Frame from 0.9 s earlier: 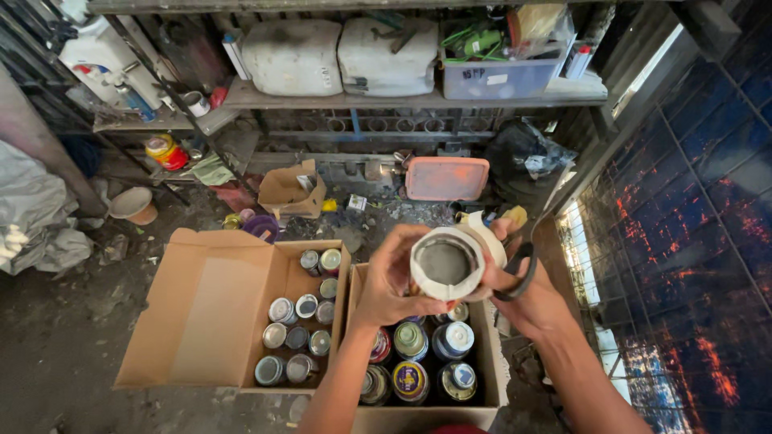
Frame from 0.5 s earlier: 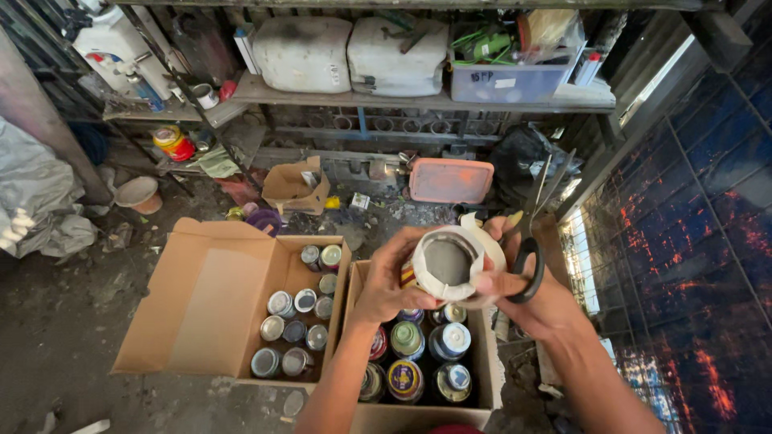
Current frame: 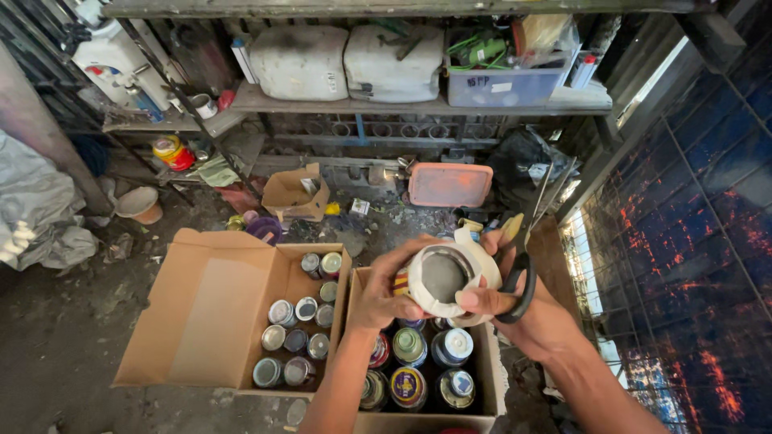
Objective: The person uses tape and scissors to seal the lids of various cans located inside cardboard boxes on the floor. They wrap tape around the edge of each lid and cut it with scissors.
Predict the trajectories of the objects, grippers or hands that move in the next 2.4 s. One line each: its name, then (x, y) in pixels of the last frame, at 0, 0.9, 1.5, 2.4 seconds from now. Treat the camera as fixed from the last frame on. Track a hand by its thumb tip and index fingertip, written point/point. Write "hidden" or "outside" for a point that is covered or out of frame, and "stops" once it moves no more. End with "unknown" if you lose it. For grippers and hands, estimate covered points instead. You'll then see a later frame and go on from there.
small yellow can with taped lid: (439, 280) (443, 288) (439, 297) (444, 299)
masking tape roll: (481, 266) (481, 264) (483, 271) (485, 282)
left hand: (417, 316)/(440, 248) (456, 324)/(451, 257) (453, 335)/(454, 273) (458, 342)/(451, 269)
right hand: (468, 299)/(484, 248) (466, 301)/(480, 255) (469, 307)/(484, 263) (482, 316)/(486, 266)

